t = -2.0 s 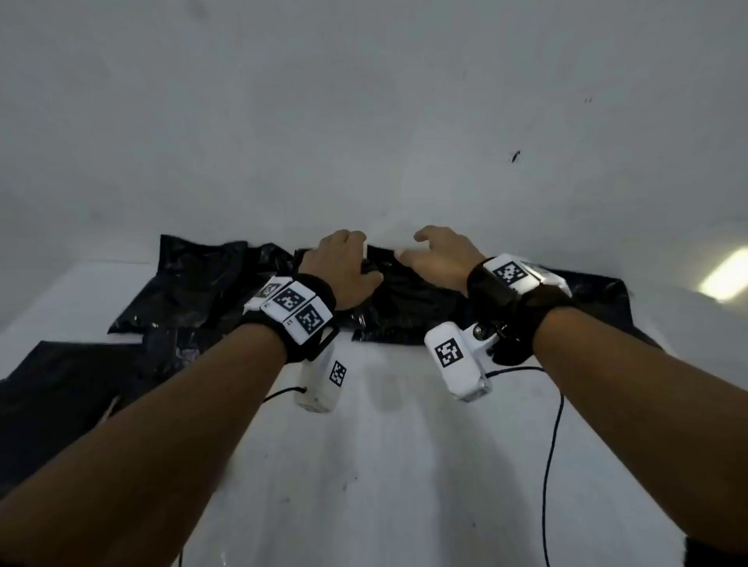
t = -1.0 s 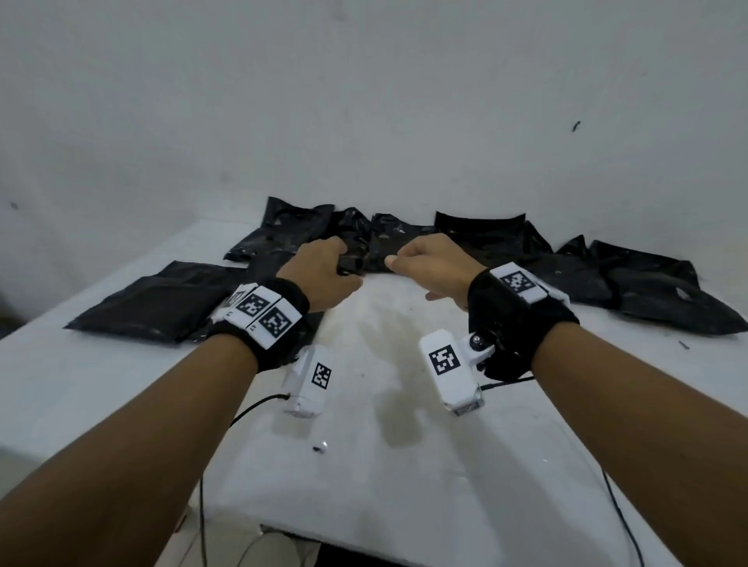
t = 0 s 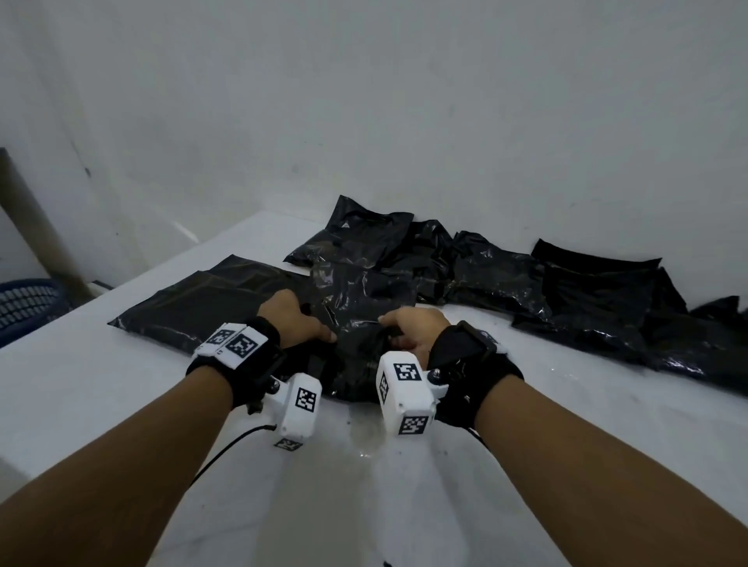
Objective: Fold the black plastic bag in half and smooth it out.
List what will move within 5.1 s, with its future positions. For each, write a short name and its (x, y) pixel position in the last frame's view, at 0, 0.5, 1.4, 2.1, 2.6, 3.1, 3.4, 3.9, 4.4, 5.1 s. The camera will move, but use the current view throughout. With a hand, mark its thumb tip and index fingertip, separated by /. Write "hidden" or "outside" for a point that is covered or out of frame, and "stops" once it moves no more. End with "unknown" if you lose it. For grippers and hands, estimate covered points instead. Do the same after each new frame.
black plastic bag: (354, 327) (390, 348) (688, 397) (634, 369) (641, 370) (630, 383) (621, 386) (628, 398) stops
left hand: (339, 338)/(308, 327) (384, 339)/(362, 325) (635, 341)/(643, 347) (599, 343)/(593, 335) (614, 347)/(608, 339) (588, 348)/(592, 336) (582, 347)/(580, 333) (622, 393)/(604, 351) (626, 391)/(612, 360) (619, 377)/(604, 352)
right hand: (381, 329)/(385, 330) (434, 322)/(434, 322) outside (722, 363)/(699, 354) (698, 383)/(695, 360) (735, 376)/(693, 371) (721, 392)/(686, 371) (671, 393)/(658, 371) (660, 406)/(658, 374) (675, 394)/(668, 373)

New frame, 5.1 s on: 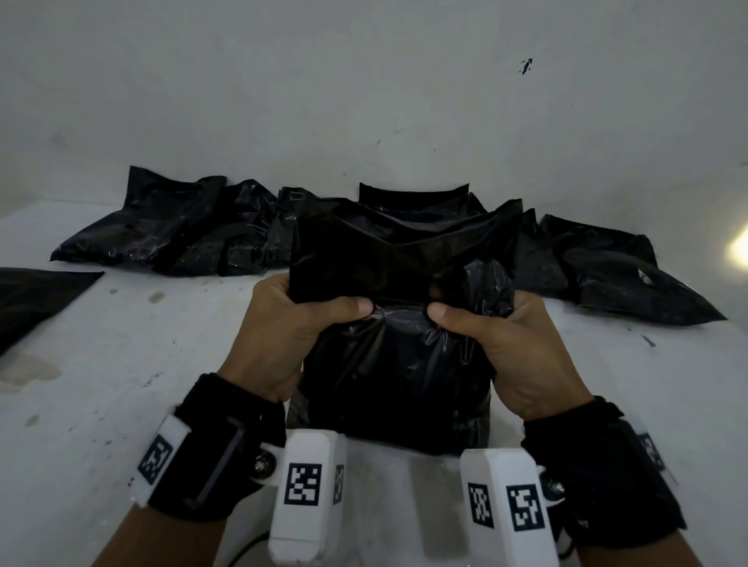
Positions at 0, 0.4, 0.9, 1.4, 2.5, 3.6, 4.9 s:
black plastic bag: (397, 329) (397, 328) (392, 333) (394, 338) (394, 378) (396, 398) (397, 354)
left hand: (370, 307)/(364, 284) (380, 316)/(369, 283) (365, 317)/(357, 282) (333, 311)/(341, 292) (310, 319)/(317, 309) (285, 341)/(305, 348) (340, 327)/(327, 286)
right hand: (436, 310)/(433, 290) (427, 324)/(432, 298) (458, 311)/(439, 306) (464, 314)/(442, 310) (482, 325)/(459, 327) (495, 350)/(487, 350) (476, 338)/(479, 313)

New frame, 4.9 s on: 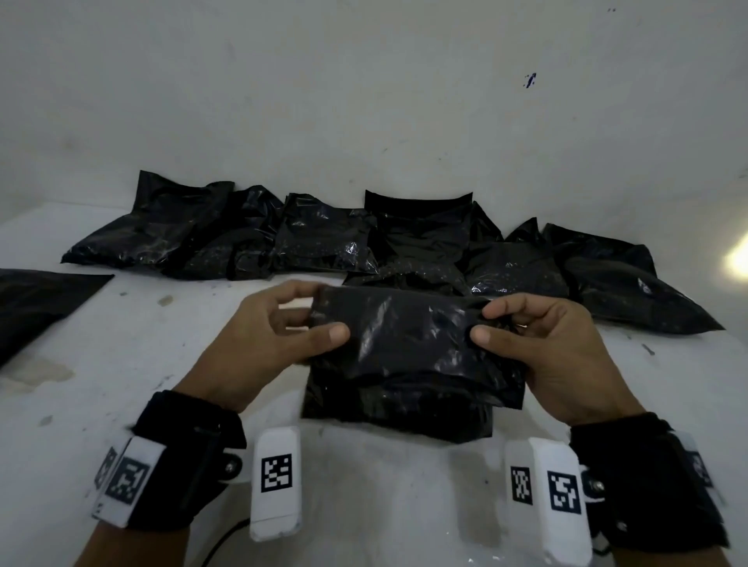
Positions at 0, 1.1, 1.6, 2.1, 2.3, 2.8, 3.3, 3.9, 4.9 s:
black plastic bag: (407, 360) (391, 360) (405, 366) (391, 453) (387, 464) (382, 478) (381, 487) (379, 484) (383, 478)
left hand: (352, 333)/(337, 293) (338, 341)/(317, 289) (323, 340)/(322, 320) (314, 451)/(322, 399) (305, 480)/(319, 413) (305, 479)/(320, 421) (293, 473)/(302, 468) (287, 478)/(282, 478) (345, 507)/(358, 487)
right hand: (483, 346)/(486, 322) (461, 360)/(469, 354) (479, 350)/(481, 357) (472, 425)/(481, 436) (466, 449)/(481, 453) (453, 462)/(485, 468) (464, 485)/(476, 451) (431, 538)/(442, 490) outside/(354, 481)

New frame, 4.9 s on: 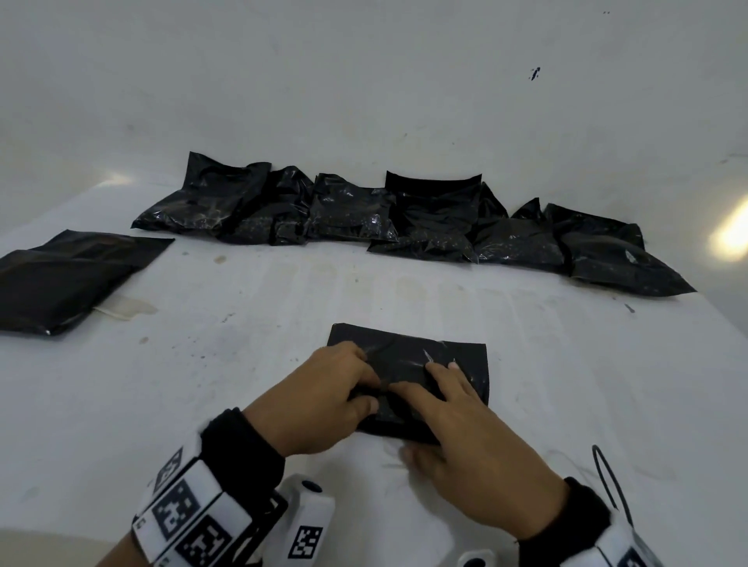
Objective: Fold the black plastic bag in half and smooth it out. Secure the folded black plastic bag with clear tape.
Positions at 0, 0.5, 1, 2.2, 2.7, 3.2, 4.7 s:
left hand: (379, 395)/(387, 387) (357, 391)/(358, 403) (355, 385)/(366, 391) (264, 267)/(274, 267) (275, 266)/(272, 270) (260, 247)/(265, 250) (296, 98)/(299, 105)
right hand: (404, 441)/(385, 380) (376, 393)/(373, 364) (406, 396)/(415, 397) (343, 384)/(354, 356) (343, 384)/(352, 356) (342, 386)/(351, 356) (323, 383)/(326, 365)

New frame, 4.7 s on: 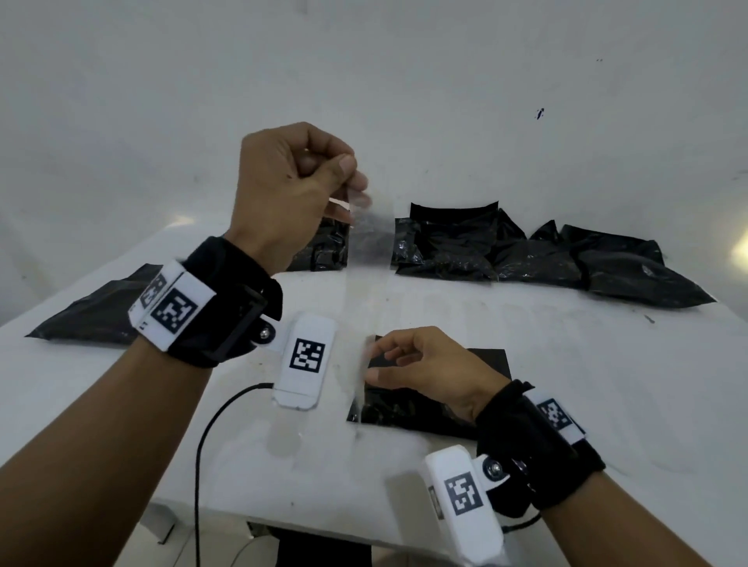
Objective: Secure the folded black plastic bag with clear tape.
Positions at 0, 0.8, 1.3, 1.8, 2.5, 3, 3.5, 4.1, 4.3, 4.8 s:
strip of clear tape: (366, 292) (387, 301) (435, 359) (434, 370) (432, 379) (430, 386) (430, 391) stops
left hand: (347, 159)/(348, 164) (298, 235)/(282, 227) (337, 343)/(337, 336) (355, 360)/(343, 362) (355, 372)/(342, 375) (355, 374)/(341, 374) (354, 380)/(340, 379) (359, 384)/(339, 380) (377, 369)/(346, 379) (379, 389)/(347, 393)
right hand: (365, 377)/(367, 364) (474, 364)/(473, 361) (530, 372)/(524, 375) (516, 373)/(535, 378) (510, 376)/(526, 373) (505, 389)/(524, 385) (502, 395)/(525, 388) (500, 400)/(522, 389) (494, 382)/(518, 386) (479, 403)/(512, 391)

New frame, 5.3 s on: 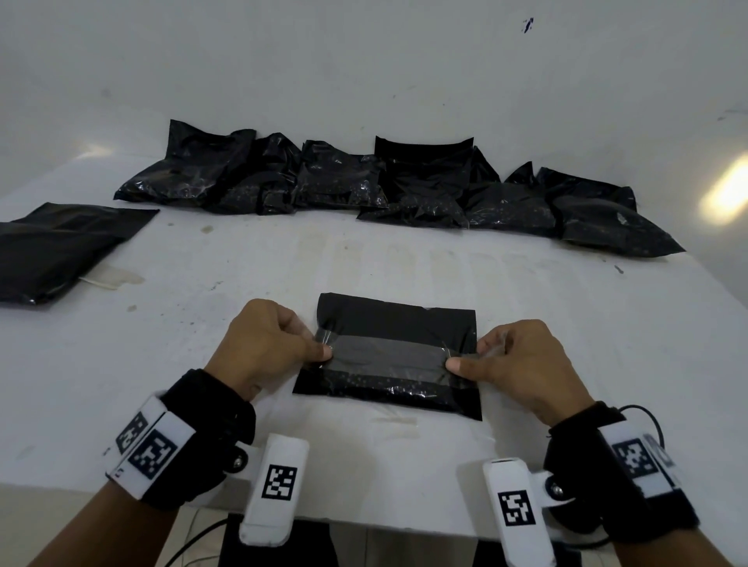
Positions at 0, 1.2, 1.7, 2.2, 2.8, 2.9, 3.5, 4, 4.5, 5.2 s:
black plastic bag: (392, 355) (392, 319) (378, 295) (370, 286) (373, 282) (369, 279) (373, 283) (381, 276) (403, 271) (349, 262)
strip of clear tape: (389, 357) (393, 325) (375, 297) (366, 285) (367, 286) (365, 287) (366, 289) (376, 276) (400, 271) (385, 273)
left hand: (331, 351)/(308, 352) (333, 298)/(342, 291) (276, 277)/(308, 272) (275, 276)/(283, 275) (290, 271)/(296, 268) (288, 270)/(293, 268) (288, 280)/(295, 277) (298, 279)/(303, 283) (321, 265)/(297, 217) (371, 243)/(401, 270)
right hand: (443, 361)/(478, 357) (473, 345)/(491, 351) (459, 321)/(436, 304) (449, 305)/(432, 285) (443, 298)/(453, 288) (443, 299)/(459, 290) (447, 295)/(453, 282) (461, 277)/(436, 253) (452, 252)/(428, 235) (369, 298)/(366, 276)

